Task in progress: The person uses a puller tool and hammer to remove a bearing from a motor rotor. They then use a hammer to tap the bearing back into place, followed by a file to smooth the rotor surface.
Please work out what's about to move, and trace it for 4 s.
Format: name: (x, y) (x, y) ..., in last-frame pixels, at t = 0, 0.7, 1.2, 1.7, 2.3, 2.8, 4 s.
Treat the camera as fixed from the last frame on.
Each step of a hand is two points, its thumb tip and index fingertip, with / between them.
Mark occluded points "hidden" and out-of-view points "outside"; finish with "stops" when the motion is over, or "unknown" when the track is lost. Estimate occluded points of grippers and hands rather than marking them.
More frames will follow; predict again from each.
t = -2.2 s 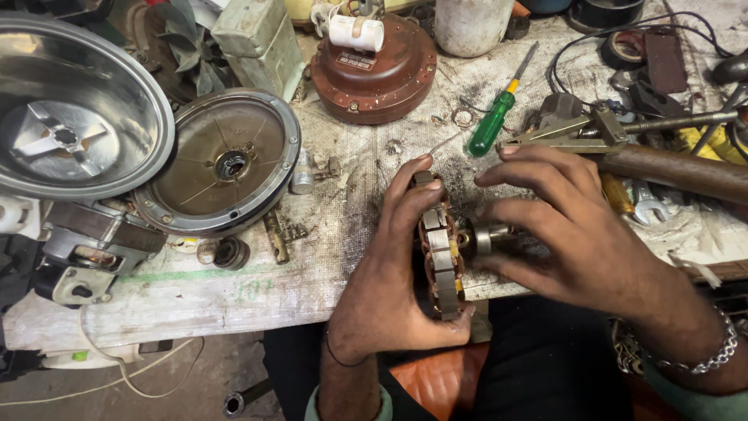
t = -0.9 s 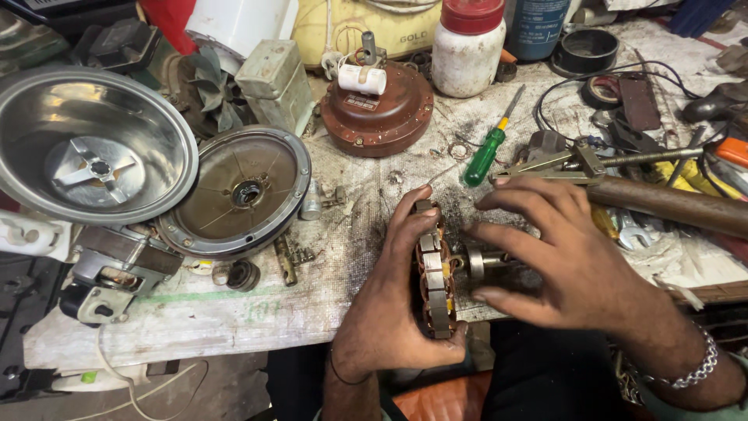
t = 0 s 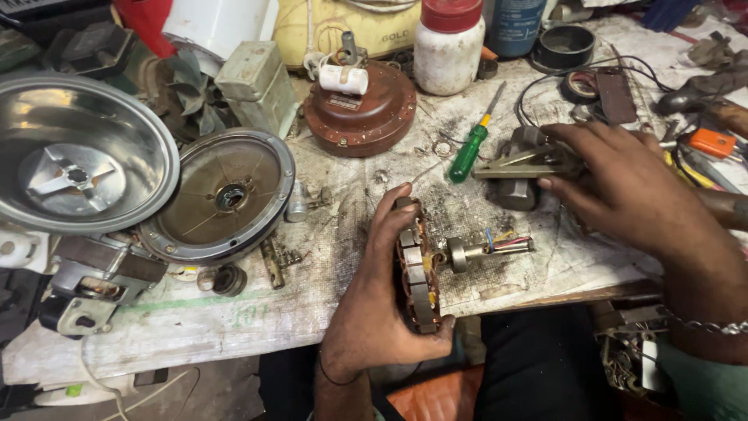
motor rotor with copper windings, shaft and bearing: (420, 267) (415, 268) (406, 263) (430, 263) (407, 258) (399, 259) (395, 260)
metal bearing puller: (561, 164) (602, 109) stops
heavy hammer with wooden handle: (608, 187) (611, 191) (562, 219) (549, 224) stops
left hand: (451, 327)/(410, 204) (452, 335)/(398, 203) (454, 329)/(381, 197) (472, 333)/(408, 194) (449, 325)/(384, 192) (437, 322)/(377, 191) (433, 318)/(373, 190)
right hand: (546, 191)/(555, 130) (558, 208)/(570, 167) (521, 258)/(516, 235) (550, 258)/(538, 217) (521, 264)/(502, 214) (513, 263)/(495, 215) (509, 262)/(494, 217)

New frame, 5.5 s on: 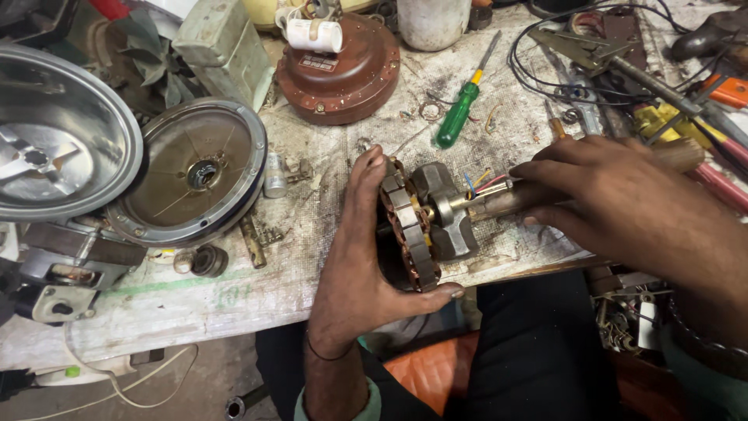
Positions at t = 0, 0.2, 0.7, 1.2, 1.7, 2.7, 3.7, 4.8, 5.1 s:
motor rotor with copper windings, shaft and bearing: (409, 227) (405, 226) (399, 228) (399, 228) (400, 228) (392, 231) (360, 250) (359, 232) (362, 229)
left hand: (457, 296)/(381, 157) (451, 292)/(379, 159) (440, 286)/(372, 161) (441, 287)/(372, 159) (441, 286)/(372, 159) (442, 296)/(355, 158) (292, 262)/(321, 262) (388, 261)/(332, 155) (401, 265)/(328, 162)
right hand: (541, 228)/(526, 179) (539, 222)/(528, 177) (517, 204)/(516, 177) (551, 168)/(553, 146) (526, 206)/(516, 176) (507, 197)/(504, 179) (494, 305)/(470, 268) (482, 225)/(476, 199) (479, 211)/(471, 185)

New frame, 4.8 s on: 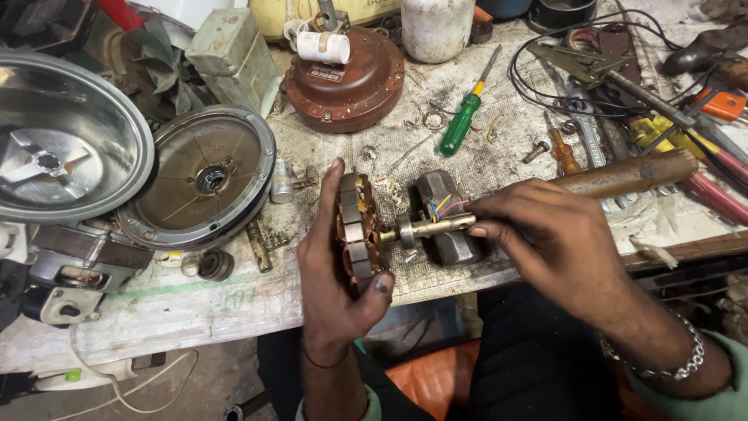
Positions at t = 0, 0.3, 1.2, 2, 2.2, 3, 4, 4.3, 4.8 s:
motor rotor with copper windings, shaft and bearing: (362, 237) (366, 235) (384, 234) (382, 229) (382, 237) (387, 233) (377, 232) (392, 232) (418, 235)
silver metal rod: hidden hidden hidden hidden hidden hidden hidden (743, 121) (531, 219)
left hand: (392, 265)/(337, 162) (404, 270)/(333, 169) (425, 295)/(367, 181) (415, 284)/(357, 169) (424, 288)/(363, 178) (436, 292)/(354, 167) (433, 295)/(341, 171) (458, 301)/(357, 171) (482, 317)/(376, 171)
right hand: (484, 232)/(477, 206) (480, 218)/(472, 193) (479, 218)/(478, 192) (482, 212)/(473, 192) (492, 201)/(493, 190) (492, 192)/(491, 172) (684, 123)/(701, 111) (676, 112)/(690, 96) (537, 253)/(542, 231)

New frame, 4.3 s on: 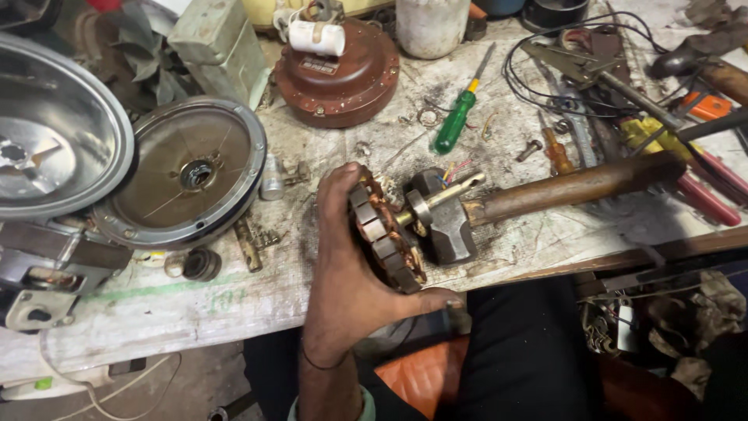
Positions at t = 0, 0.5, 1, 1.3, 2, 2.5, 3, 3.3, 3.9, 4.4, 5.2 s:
motor rotor with copper windings, shaft and bearing: (386, 230) (412, 233) (411, 230) (408, 233) (414, 231) (414, 233) (415, 233) (414, 235) (399, 232) (401, 231) (409, 244)
silver metal rod: (719, 124) (521, 217) (482, 230) (512, 227) (547, 275) (571, 285) (557, 284) (543, 271) (534, 274) (572, 294) (509, 215)
left hand: (451, 300)/(350, 167) (475, 315)/(369, 168) (459, 282)/(372, 177) (460, 287)/(371, 179) (466, 292)/(377, 184) (465, 291)/(379, 185) (464, 294)/(376, 179) (453, 292)/(376, 167) (436, 282)/(367, 172) (437, 282)/(366, 173) (444, 290)/(390, 194)
right hand: (657, 114)/(670, 99) (527, 251)/(532, 229) (483, 253)/(515, 247) (511, 256)/(525, 270) (506, 274)/(517, 269) (515, 276)/(519, 270) (519, 273)/(529, 275) (510, 264)/(521, 262) (504, 269)/(514, 279) (514, 270)/(519, 278) (521, 243)/(516, 257)

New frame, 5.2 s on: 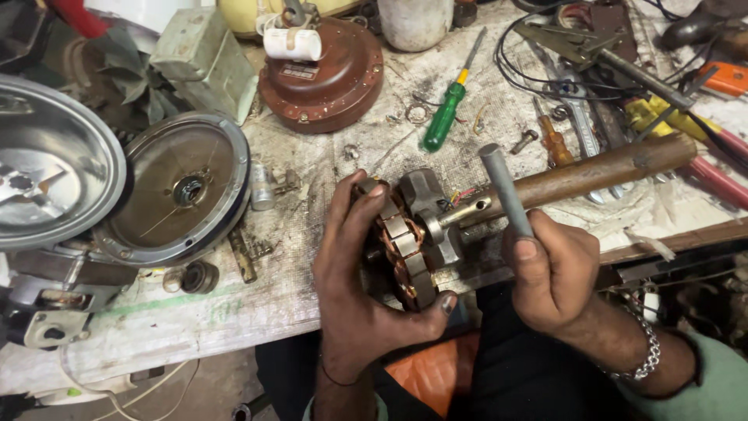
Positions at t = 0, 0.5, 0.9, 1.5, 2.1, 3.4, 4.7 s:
motor rotor with copper windings, shaft and bearing: (404, 246) (395, 237) (406, 235) (410, 232) (413, 234) (419, 233) (385, 231)
silver metal rod: (512, 208) (499, 232) (470, 234) (478, 224) (512, 251) (485, 230) (519, 149)
left hand: (444, 291)/(381, 196) (453, 301)/(361, 178) (463, 300)/(373, 176) (467, 306)/(375, 174) (467, 309)/(375, 174) (468, 320)/(389, 173) (435, 272)/(331, 181)
right hand: (524, 238)/(522, 251) (502, 253)/(517, 266) (504, 260)/(519, 268) (513, 257)/(522, 261) (515, 269)/(528, 276) (504, 259)/(517, 272) (495, 205)/(504, 170)

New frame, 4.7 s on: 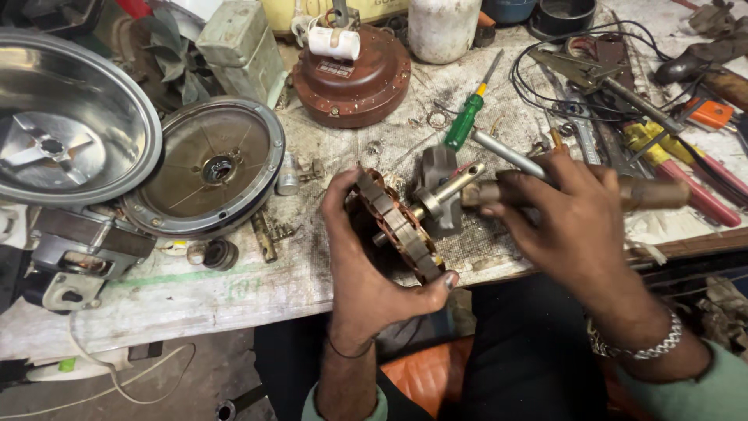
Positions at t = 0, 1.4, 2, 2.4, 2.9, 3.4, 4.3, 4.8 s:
motor rotor with copper windings, shaft and bearing: (397, 227) (378, 199) (394, 199) (395, 200) (395, 200) (398, 205) (402, 210) (401, 210)
heavy hammer with wooden handle: (543, 191) (476, 249) (494, 260) stops
silver metal rod: (522, 163) (519, 224) (459, 158) (497, 170) (446, 180) (439, 194) (480, 191) (464, 196)
left hand: (441, 269)/(350, 175) (415, 248)/(344, 136) (429, 256)/(354, 137) (432, 255)/(355, 142) (434, 254)/(360, 145) (435, 258)/(362, 152) (439, 267)/(367, 163) (441, 270)/(365, 159)
right hand: (496, 214)/(507, 181) (508, 286)/(521, 251) (477, 184)/(476, 167) (486, 195)/(497, 210) (474, 198)/(482, 212) (480, 214)/(483, 214) (493, 219)/(496, 228) (475, 218)/(489, 222)

